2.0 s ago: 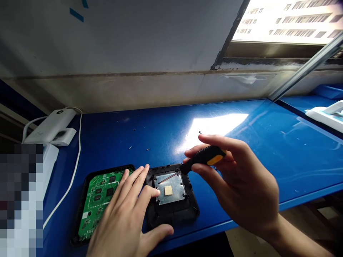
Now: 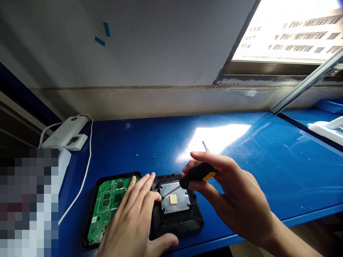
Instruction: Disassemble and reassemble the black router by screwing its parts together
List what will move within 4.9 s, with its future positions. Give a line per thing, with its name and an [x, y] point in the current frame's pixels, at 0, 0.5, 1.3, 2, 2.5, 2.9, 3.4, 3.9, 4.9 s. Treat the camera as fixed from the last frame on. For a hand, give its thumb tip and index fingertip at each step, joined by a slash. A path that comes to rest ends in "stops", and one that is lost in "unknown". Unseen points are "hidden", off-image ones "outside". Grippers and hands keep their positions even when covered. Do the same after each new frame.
black and yellow screwdriver: [193, 177] [174, 196] [161, 198] [159, 186] [160, 188] [157, 201] [159, 202] [157, 204] [157, 202]
black router cover with metal plate and label: [176, 203] [175, 206] [176, 210] [176, 203] [176, 203] [172, 204] [167, 204] [167, 206] [168, 203]
left hand: [161, 227]/[159, 203] [163, 228]/[160, 200] [163, 227]/[161, 194] [167, 229]/[161, 192] [170, 230]/[161, 194] [167, 226]/[162, 196] [167, 224]/[163, 194] [168, 224]/[165, 194] [170, 222]/[164, 194]
right hand: [190, 180]/[191, 156] [176, 201]/[154, 184] [153, 212]/[142, 183] [167, 192]/[147, 168] [173, 181]/[147, 163] [138, 222]/[143, 182] [142, 219]/[139, 185] [141, 226]/[138, 187] [142, 220]/[149, 196]

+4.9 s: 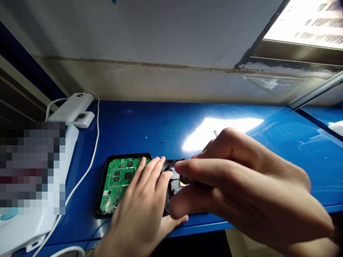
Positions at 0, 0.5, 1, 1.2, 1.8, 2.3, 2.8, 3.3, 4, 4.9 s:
black and yellow screwdriver: [188, 180] [183, 180] [179, 180] [180, 181] [182, 180] [183, 183] [186, 176] [187, 173] [179, 181] [179, 177]
black router cover with metal plate and label: [178, 186] [178, 186] [177, 187] [176, 187] [183, 186] [183, 188] [186, 187] [186, 186] [175, 189] [180, 194]
left hand: [179, 203]/[174, 177] [181, 203]/[174, 178] [181, 205]/[177, 178] [181, 205]/[177, 179] [178, 200]/[173, 174] [185, 206]/[172, 177] [182, 209]/[171, 178] [183, 207]/[171, 181] [180, 202]/[177, 181] [177, 200]/[171, 180]
right hand: [174, 197]/[175, 174] [173, 192]/[161, 180] [173, 196]/[156, 170] [170, 199]/[172, 175] [179, 188]/[175, 179] [182, 193]/[168, 174] [200, 181]/[178, 162] [199, 180]/[175, 146] [176, 193]/[161, 170] [173, 182]/[165, 169]

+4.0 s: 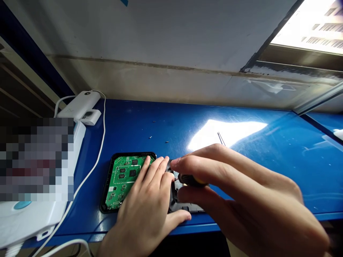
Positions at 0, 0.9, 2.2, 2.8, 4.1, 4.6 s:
black and yellow screwdriver: [188, 179] [188, 175] hidden [220, 140] [203, 146] [203, 146]
black router cover with metal plate and label: [178, 188] [184, 194] [222, 174] stops
green circuit board: [126, 179] [126, 179] [126, 179] [164, 183] [161, 187] [171, 188]
black router shell: [126, 182] [126, 182] [126, 182] [165, 185] [164, 186] [169, 186]
left hand: [183, 202]/[180, 181] [180, 199]/[175, 180] [191, 198]/[175, 172] [164, 200]/[153, 154] [159, 206]/[153, 157] [154, 204]/[151, 153]
right hand: [186, 190]/[171, 168] [182, 179]/[176, 167] unknown

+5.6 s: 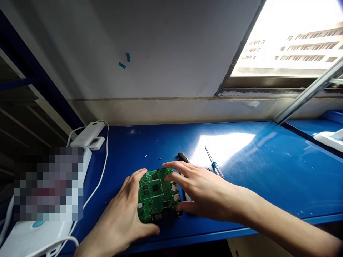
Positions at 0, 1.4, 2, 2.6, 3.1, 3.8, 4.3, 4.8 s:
green circuit board: [158, 195] [164, 195] [167, 198] [170, 200] [168, 203] [165, 208] [164, 205] [164, 201]
black router shell: [159, 201] [169, 201] stops
left hand: [149, 220]/[146, 172] [145, 209]/[142, 168] [149, 208]/[146, 168] [160, 212]/[165, 175] unknown
right hand: [181, 204]/[166, 180] [189, 199]/[171, 171] [184, 213]/[171, 166] [186, 214]/[170, 169] [179, 256]/[178, 164] [180, 239]/[168, 158] [182, 220]/[164, 170] [182, 216]/[167, 168]

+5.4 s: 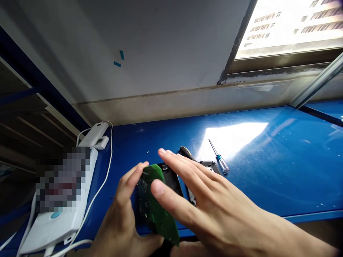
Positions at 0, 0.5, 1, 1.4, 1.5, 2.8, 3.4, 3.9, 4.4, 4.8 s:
black and yellow screwdriver: [189, 155] [189, 155] [189, 155] [189, 155] [189, 155] [189, 155] [189, 155] [189, 155] [196, 143] [191, 148]
green circuit board: [159, 204] [125, 201] [143, 181] [159, 180] [158, 182] [160, 189] [160, 192] [159, 189] [159, 186] [160, 186]
black router shell: [163, 187] [163, 187] [163, 187] [158, 194] [157, 191] [159, 193] [160, 193] [158, 190] [159, 188] [160, 188]
left hand: [157, 212]/[136, 168] [180, 240]/[141, 162] [169, 223]/[115, 159] [156, 213]/[135, 162] [154, 212]/[136, 161] [151, 211]/[146, 167] [150, 212]/[151, 179] [149, 211]/[149, 176] [149, 208]/[150, 174] [160, 207]/[151, 173]
right hand: [170, 237]/[149, 183] [158, 231]/[150, 183] [171, 191]/[156, 154] [180, 180]/[163, 157] [180, 183]/[162, 161] [178, 191]/[165, 172] [178, 192]/[170, 186] [197, 167]/[196, 155] [188, 145]/[188, 140] [185, 147]/[185, 140]

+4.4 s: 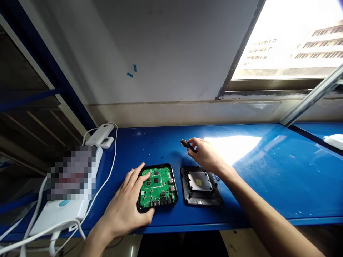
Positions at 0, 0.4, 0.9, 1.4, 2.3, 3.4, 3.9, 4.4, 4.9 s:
black router cover with metal plate and label: [200, 186] [200, 186] [197, 185] [196, 185] [166, 187] [174, 177] [165, 184] [160, 189] [161, 190]
green circuit board: [157, 186] [160, 190] [154, 190] [154, 188] [156, 134] stops
black router shell: [157, 188] [158, 188] [158, 187] [159, 188] hidden [161, 168] stops
left hand: [147, 207]/[149, 175] [157, 206]/[150, 174] [158, 207]/[152, 174] [161, 213]/[152, 174] [163, 216]/[148, 159] [166, 190]/[172, 155] [161, 173]/[156, 157] [147, 170]/[150, 164] [141, 218]/[146, 164]
right hand: [186, 151]/[186, 146] [183, 153]/[184, 146] [199, 216]/[189, 170] [201, 208]/[186, 155] [173, 218]/[159, 162] [194, 181]/[182, 150] [176, 221]/[177, 154] [176, 225]/[174, 151] [184, 215]/[167, 159]

